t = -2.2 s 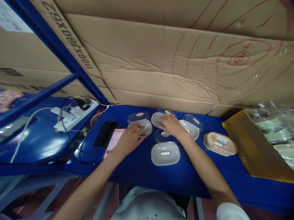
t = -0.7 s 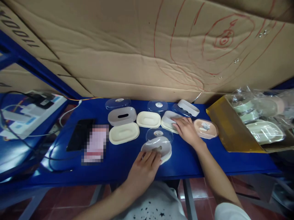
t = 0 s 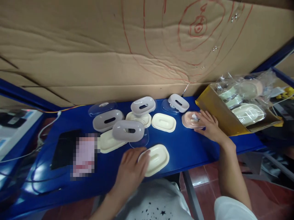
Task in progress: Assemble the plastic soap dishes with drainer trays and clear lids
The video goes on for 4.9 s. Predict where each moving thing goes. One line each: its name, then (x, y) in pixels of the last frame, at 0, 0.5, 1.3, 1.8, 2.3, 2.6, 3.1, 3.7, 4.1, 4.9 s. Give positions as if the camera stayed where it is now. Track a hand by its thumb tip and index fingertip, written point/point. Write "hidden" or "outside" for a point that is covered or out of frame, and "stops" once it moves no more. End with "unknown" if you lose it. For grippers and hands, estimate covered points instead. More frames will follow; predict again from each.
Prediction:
grey slotted drainer tray: (128, 130) (128, 130) (128, 130) (125, 131) (121, 137) (130, 139) (134, 144) (133, 149) (150, 154) (151, 161)
peach slotted drainer tray: (193, 120) (186, 129) (182, 139) (179, 124) stops
cream soap dish base: (155, 159) (154, 157) (157, 156) (149, 161) (154, 162) (154, 162) (152, 160) (162, 158) (151, 153) (150, 161)
cream soap dish base: hidden hidden (177, 151) (181, 146) stops
clear lid with sticker: (140, 141) (140, 141) (140, 141) (140, 141) (148, 131) (154, 129) (162, 127) stops
clear lid with sticker: (194, 118) (187, 127) (193, 126) stops
left hand: (146, 157)/(150, 151) (158, 169)/(160, 161) (160, 167)/(163, 164) (124, 142)/(124, 134) (124, 149)/(124, 142) (128, 144)/(131, 136) (131, 155)/(126, 140) (127, 165)/(126, 154) (141, 173)/(140, 161) (141, 175)/(147, 174)
right hand: (195, 127)/(196, 114) (189, 137)/(189, 123) (184, 147)/(178, 137) (150, 161)/(142, 150) (160, 124)/(159, 118) (168, 132)/(161, 131) (157, 166)/(152, 159) (168, 170)/(163, 166) (165, 165)/(164, 149) (164, 171)/(153, 171)

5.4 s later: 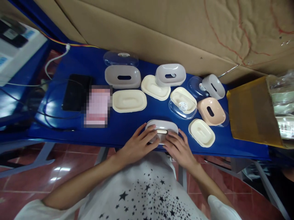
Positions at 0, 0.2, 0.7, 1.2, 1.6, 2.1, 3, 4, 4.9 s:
grey slotted drainer tray: (162, 132) (162, 127) (162, 125) (161, 127) (162, 127) (162, 109) stops
peach slotted drainer tray: (211, 111) (211, 111) (211, 111) (211, 111) (211, 111) (211, 111) (173, 138) (182, 138) (215, 121)
cream soap dish base: (162, 131) (162, 127) (162, 125) hidden hidden hidden hidden hidden hidden
cream soap dish base: (202, 133) (202, 133) (202, 133) (202, 133) (202, 133) (195, 131) (171, 138) hidden hidden
clear lid with sticker: (182, 107) (182, 108) (183, 109) (162, 125) (162, 125) (162, 107) stops
clear lid with sticker: (225, 120) (225, 120) (225, 120) (225, 120) (225, 120) (225, 120) (225, 120) (186, 136) (216, 121)
left hand: (153, 143)/(158, 141) (156, 140)/(160, 136) (154, 138)/(157, 127) (152, 140)/(157, 130) (153, 137)/(157, 127) (163, 139)/(171, 135) (160, 146)/(168, 139) (174, 146)/(182, 132) (159, 127)/(165, 119)
right hand: (166, 147)/(160, 143) (178, 128)/(179, 115) (183, 122)/(186, 109) (172, 136)/(165, 132) (170, 137)/(163, 132) (191, 144)/(189, 136) (178, 151)/(171, 144) (189, 149)/(192, 136) (206, 127)/(214, 115)

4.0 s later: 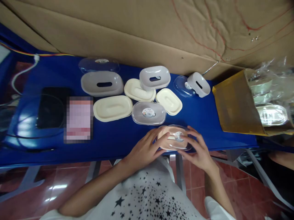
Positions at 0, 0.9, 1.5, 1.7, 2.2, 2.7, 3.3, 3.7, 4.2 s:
grey slotted drainer tray: (155, 78) (155, 78) (155, 78) (155, 78) (180, 112) (166, 135) (163, 139) (157, 137) (153, 139)
peach slotted drainer tray: (173, 139) (203, 117) (208, 116) stops
cream soap dish base: (169, 101) (169, 101) (176, 126) (173, 133) (160, 136) (166, 136) (163, 139) (156, 138) (151, 140)
clear lid with sticker: (177, 137) (205, 117) (209, 115) stops
left hand: (166, 149)/(171, 134) (148, 132)/(152, 123) (166, 142)/(171, 133) (163, 147)/(168, 144) (155, 146)/(159, 138) (159, 147)/(162, 137) (150, 151)/(158, 146) (144, 152)/(152, 147) (143, 150)/(149, 147)
right hand: (181, 148)/(182, 136) (195, 124)/(201, 112) (188, 139)/(177, 135) (181, 108)/(174, 98) (186, 129)/(184, 123) (174, 149)/(166, 143) (168, 152)/(161, 150) (166, 151)/(156, 149) (179, 130)/(170, 125)

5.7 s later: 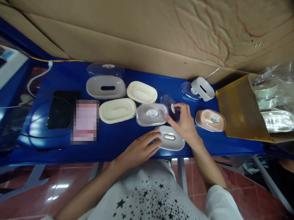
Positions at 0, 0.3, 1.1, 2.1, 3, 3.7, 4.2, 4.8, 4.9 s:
grey slotted drainer tray: (203, 89) (203, 89) (203, 89) (203, 89) hidden (171, 147) (151, 137) (138, 138) (140, 138)
grey slotted drainer tray: (170, 138) (167, 138) (167, 140) (167, 142) (166, 145) (179, 121) stops
cream soap dish base: (118, 111) (118, 111) (118, 111) (118, 111) (118, 111) (118, 111) (128, 130) (141, 137) (142, 137)
clear lid with sticker: (170, 106) (181, 129) (167, 139) (168, 142) (167, 145) (180, 120) stops
left hand: (157, 146)/(161, 145) (156, 149)/(160, 141) (157, 149)/(163, 140) (157, 150)/(165, 140) (160, 151)/(162, 143) (149, 135)/(158, 125) (129, 150)/(138, 146) (129, 150)/(130, 137) (130, 151)/(133, 140)
right hand: (164, 115)/(173, 107) (180, 143)/(182, 128) (172, 154)/(167, 142) (171, 158)/(168, 149) unknown

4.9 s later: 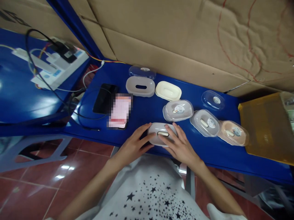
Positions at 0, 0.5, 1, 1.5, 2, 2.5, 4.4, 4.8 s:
grey slotted drainer tray: (141, 87) (143, 87) (167, 118) (169, 132) (189, 133) (193, 129) (194, 126) (174, 118)
grey slotted drainer tray: (163, 134) (167, 136) (167, 136) (162, 133) (157, 131) (153, 130) (153, 131) (173, 149)
cream soap dish base: (163, 134) (165, 134) (162, 133) (160, 132) (157, 131) (154, 130) hidden hidden
clear lid with sticker: (142, 73) (142, 73) (142, 73) (142, 73) (142, 73) (153, 80) (154, 129) (175, 148)
left hand: (151, 144)/(157, 134) (142, 100)/(147, 89) (160, 129)/(166, 128) (163, 144)/(169, 139) (150, 141)/(152, 136) (154, 91)/(153, 75) (145, 141)/(150, 134) (159, 156)/(166, 151)
right hand: (165, 146)/(158, 135) (172, 147)/(171, 135) (176, 146)/(183, 133) (178, 148)/(176, 139) (196, 148)/(194, 140) (181, 150)/(179, 141) (185, 140)/(184, 131) (178, 129)/(171, 121)

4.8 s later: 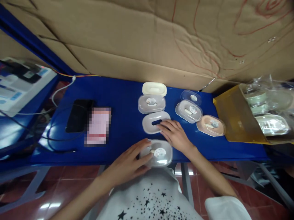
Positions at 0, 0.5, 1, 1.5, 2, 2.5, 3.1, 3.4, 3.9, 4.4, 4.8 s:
grey slotted drainer tray: (156, 122) (140, 122) (140, 126) (123, 121) (128, 126) (138, 135) (140, 135) (159, 137) stops
grey slotted drainer tray: (156, 153) (160, 145) (165, 103) stops
cream soap dish base: (154, 89) (154, 89) (154, 86) (148, 156) (139, 140) (139, 136) (140, 135) (159, 136) (159, 136) (159, 136) hidden
clear lid with sticker: (157, 153) (162, 144) (166, 101) stops
clear lid with sticker: (191, 98) (191, 98) (191, 98) (191, 98) (191, 98) (191, 98) (191, 98) (200, 95) (203, 97) (192, 105) (160, 133)
left hand: (147, 164)/(153, 157) (157, 156)/(159, 147) (135, 137)/(139, 132) (119, 136)/(119, 130) (125, 140)/(125, 134) (136, 148)/(137, 143) (133, 152)/(136, 148) (146, 149)/(152, 147) (146, 150)/(151, 142) (158, 148)/(163, 141) (151, 151)/(156, 143)
right hand: (162, 132)/(155, 126) (182, 102)/(179, 96) (160, 94)/(157, 89) (165, 169)/(156, 167) (154, 146)/(147, 141) (166, 132)/(161, 122) (156, 142)/(148, 139) (203, 102)/(204, 99) (203, 103)/(209, 99) (195, 112)/(202, 107) (171, 148)/(171, 142)

